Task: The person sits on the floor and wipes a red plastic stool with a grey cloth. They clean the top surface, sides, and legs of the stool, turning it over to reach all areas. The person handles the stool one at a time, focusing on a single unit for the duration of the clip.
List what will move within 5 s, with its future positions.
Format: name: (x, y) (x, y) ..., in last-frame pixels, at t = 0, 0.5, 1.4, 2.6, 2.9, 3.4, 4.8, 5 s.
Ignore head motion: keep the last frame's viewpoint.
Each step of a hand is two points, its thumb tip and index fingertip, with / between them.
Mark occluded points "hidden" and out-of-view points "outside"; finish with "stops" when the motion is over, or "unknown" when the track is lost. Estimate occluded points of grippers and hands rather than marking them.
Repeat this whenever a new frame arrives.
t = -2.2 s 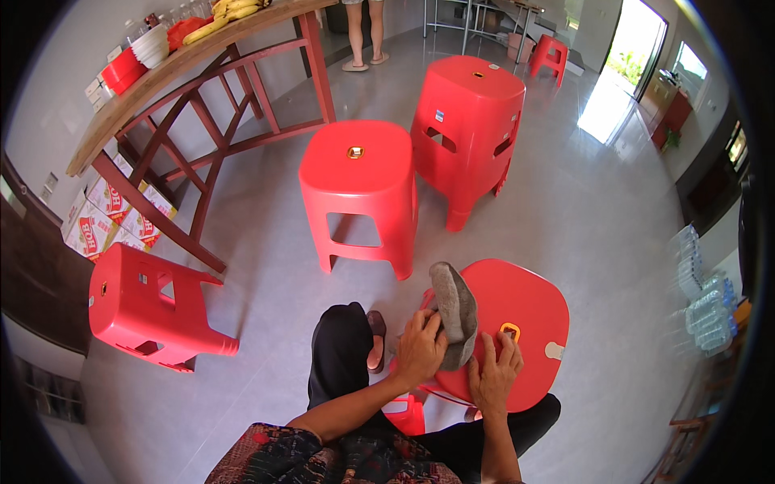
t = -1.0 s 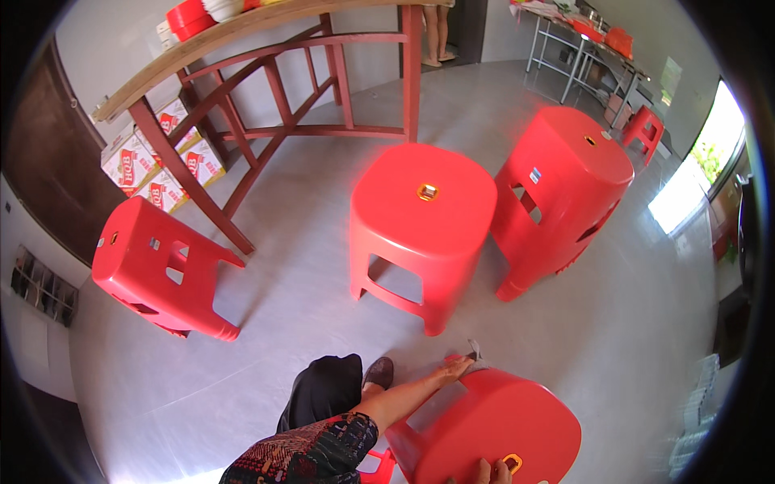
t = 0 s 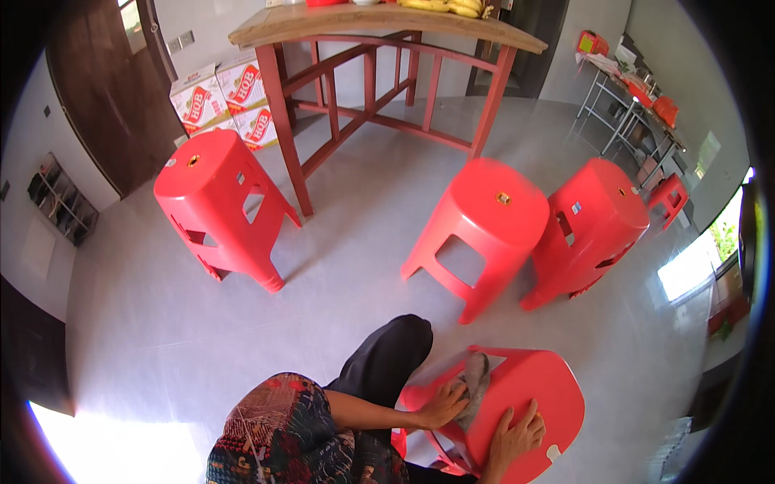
grey cloth: (473, 385) (442, 384) (473, 360) (519, 436) (520, 426) (558, 372) (520, 457) (545, 458)
left hand: (466, 403)/(469, 385) (445, 395)/(440, 384) (472, 369)/(470, 351) (506, 439)/(539, 406) (495, 412)/(526, 384) (504, 398)/(516, 358) (505, 378)/(524, 346) (511, 389)/(529, 354)
right hand: (511, 413)/(535, 404) (509, 414)/(535, 403) (504, 418)/(532, 407) (531, 433)/(561, 422) (496, 413)/(526, 398) (555, 355)/(565, 354) (523, 459)/(541, 458) (541, 455)/(554, 448)

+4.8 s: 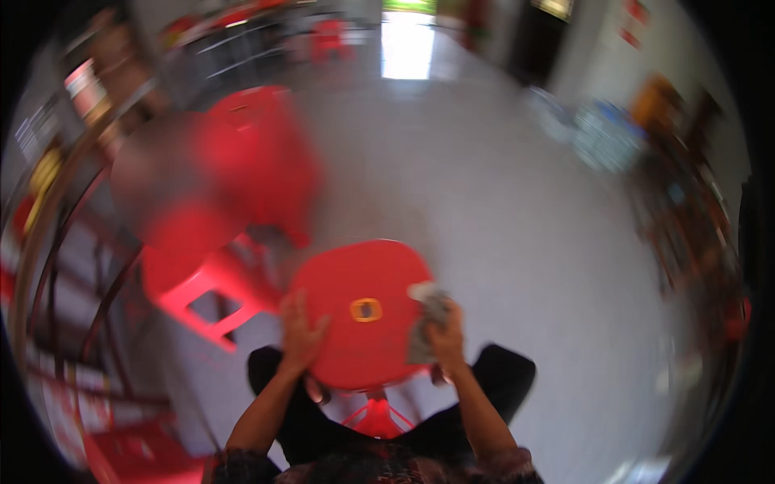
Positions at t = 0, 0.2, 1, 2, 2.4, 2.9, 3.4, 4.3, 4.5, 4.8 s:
red plastic stool: (366, 317) (367, 322) (376, 322) (370, 329) (363, 327) (355, 331) (373, 321) (375, 332) (375, 331) (371, 324)
grey cloth: (429, 324) (447, 294) (447, 274) (448, 324) (450, 295) (432, 248) (420, 327) (423, 223) (421, 224) (425, 252)
left hand: (328, 319)/(302, 291) (341, 318)/(310, 290) (321, 278)/(319, 293) (320, 323)/(308, 313) (321, 334)/(337, 332) (318, 338)/(342, 343) (320, 343)/(336, 343) (306, 364)/(324, 365) (310, 360)/(328, 359) (317, 354)/(335, 360)
right hand: (432, 322)/(443, 301) (440, 299)/(441, 281) (448, 280)/(446, 269) (440, 325)/(440, 310) (441, 292)/(442, 289) (428, 248)/(428, 236) (422, 336)/(422, 307) (420, 208)/(426, 209) (423, 216)/(430, 210) (422, 251)/(428, 238)

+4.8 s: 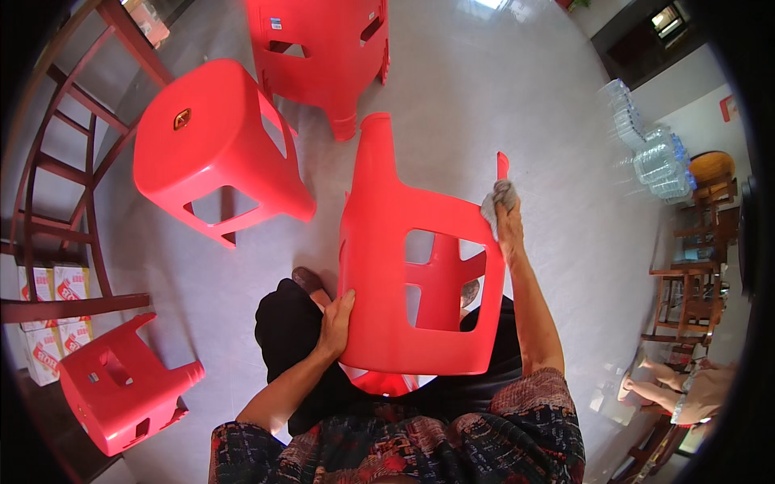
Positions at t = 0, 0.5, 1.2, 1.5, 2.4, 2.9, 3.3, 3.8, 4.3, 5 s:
red plastic stool: (418, 266) (412, 264) (401, 263) (412, 267) (417, 270) (421, 270) (414, 262) stops
grey cloth: (499, 202) (377, 227) (392, 135) (391, 195) (393, 227) (491, 287) (405, 354) (388, 195) (380, 194) (481, 296)
left hand: (348, 292)/(364, 300) (365, 295)/(367, 309) (373, 293)/(378, 297) (344, 281)/(376, 281) (365, 285)/(381, 290) (375, 289)/(388, 292) (358, 284)/(387, 289) (397, 305)/(398, 300) (369, 291)/(390, 295) (351, 289)/(366, 286)
right hand: (499, 202)/(505, 187) (367, 259)/(348, 234) (375, 149)/(374, 132) (362, 226)/(356, 201) (387, 233)/(390, 197) (492, 290)/(503, 262) (411, 371)/(400, 349) (369, 225)/(359, 212) (371, 215)/(352, 200) (491, 294)/(477, 289)

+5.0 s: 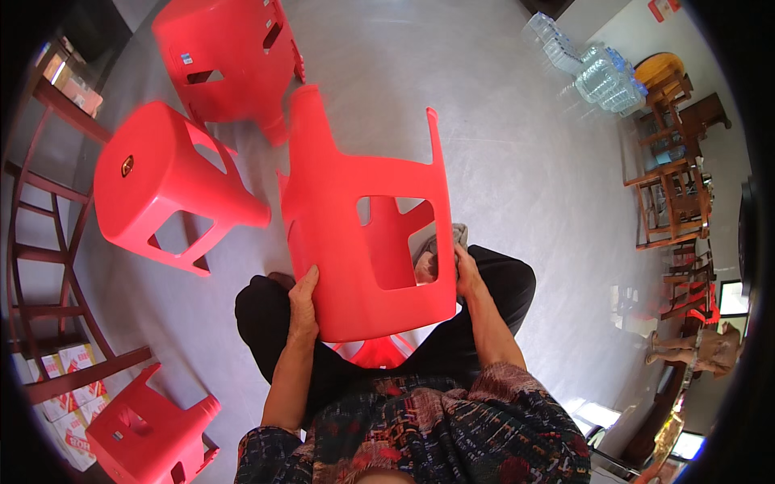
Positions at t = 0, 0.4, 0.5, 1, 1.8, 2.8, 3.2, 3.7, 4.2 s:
red plastic stool: (369, 230) (381, 232) (387, 229) (387, 239) (379, 238) (379, 231) (384, 229) (377, 232) (375, 240)
grey cloth: (448, 246) (473, 234) (476, 234) (422, 254) (360, 93) (469, 204) (458, 188) (376, 203) (348, 110)
left hand: (311, 268)/(327, 263) (299, 255)/(320, 249) (299, 257)/(313, 249) (359, 283)/(361, 291) (359, 284)/(359, 296) (355, 286)/(359, 294) (358, 284)/(360, 294) stops
right hand: (456, 240)/(441, 240) (468, 237)/(463, 226) (467, 238)/(465, 225) (413, 276)/(433, 243) (356, 105)/(352, 85) (465, 209)/(467, 207) (455, 195)/(459, 181) (371, 232)/(353, 212) (334, 136)/(325, 118)

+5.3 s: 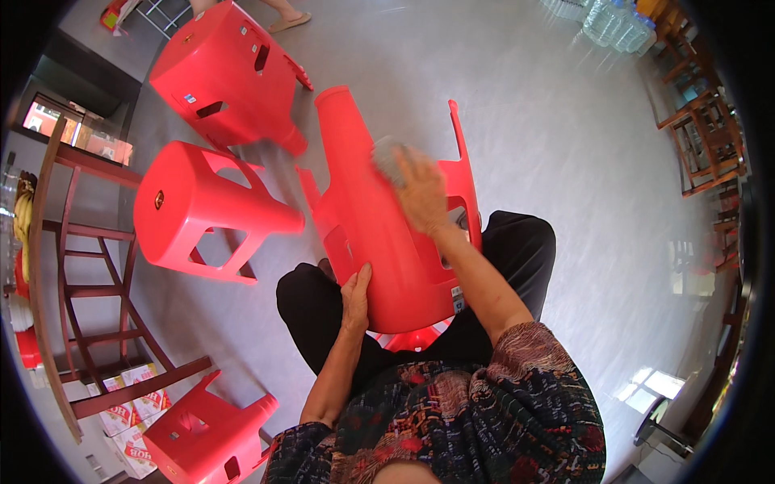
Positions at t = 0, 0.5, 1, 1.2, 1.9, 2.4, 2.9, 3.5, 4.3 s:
grey cloth: (391, 160) (477, 239) (418, 269) (455, 244) (468, 205) (482, 224) (427, 196) (451, 84) (445, 112)
left hand: (365, 265)/(377, 266) (369, 264)/(381, 267) (341, 256)/(356, 252) (322, 253)/(341, 251) (292, 229)/(312, 228) (398, 254)/(380, 242) (438, 247)/(402, 262) (446, 254)/(415, 265) (450, 243)/(421, 256)
right hand: (397, 185)/(399, 152) (464, 257)/(487, 232) (415, 300)/(414, 273) (454, 265)/(463, 239) (463, 211)/(457, 204) (468, 234)/(473, 213) (443, 219)/(433, 187) (452, 91)/(444, 79) (454, 120)/(448, 107)

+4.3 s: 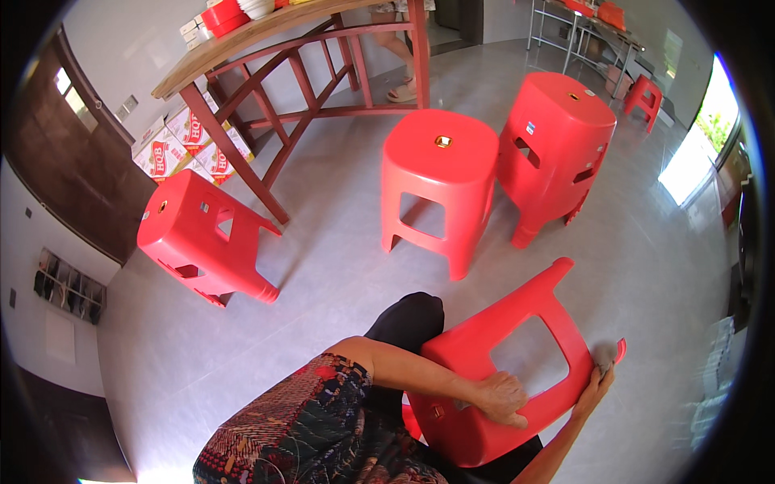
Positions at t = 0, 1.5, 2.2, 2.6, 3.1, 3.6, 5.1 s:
red plastic stool: (509, 369) (524, 371) (539, 368) (536, 368) (529, 367) (532, 369) (539, 383)
grey cloth: (603, 359) (560, 376) (566, 397) (585, 338) (532, 431) (551, 432) (590, 422)
left hand: (521, 423)/(500, 406) (521, 400)/(492, 396) (513, 363)/(503, 368) (522, 367)/(511, 370) (520, 334)/(512, 345) (530, 289)/(531, 309) (561, 323)/(550, 318)
right hand: (600, 370)/(608, 359) (546, 391)/(563, 383) (560, 399)/(565, 402) (575, 359)/(586, 348) (511, 444)/(528, 438) (543, 432)/(548, 420) (583, 422)/(584, 423)

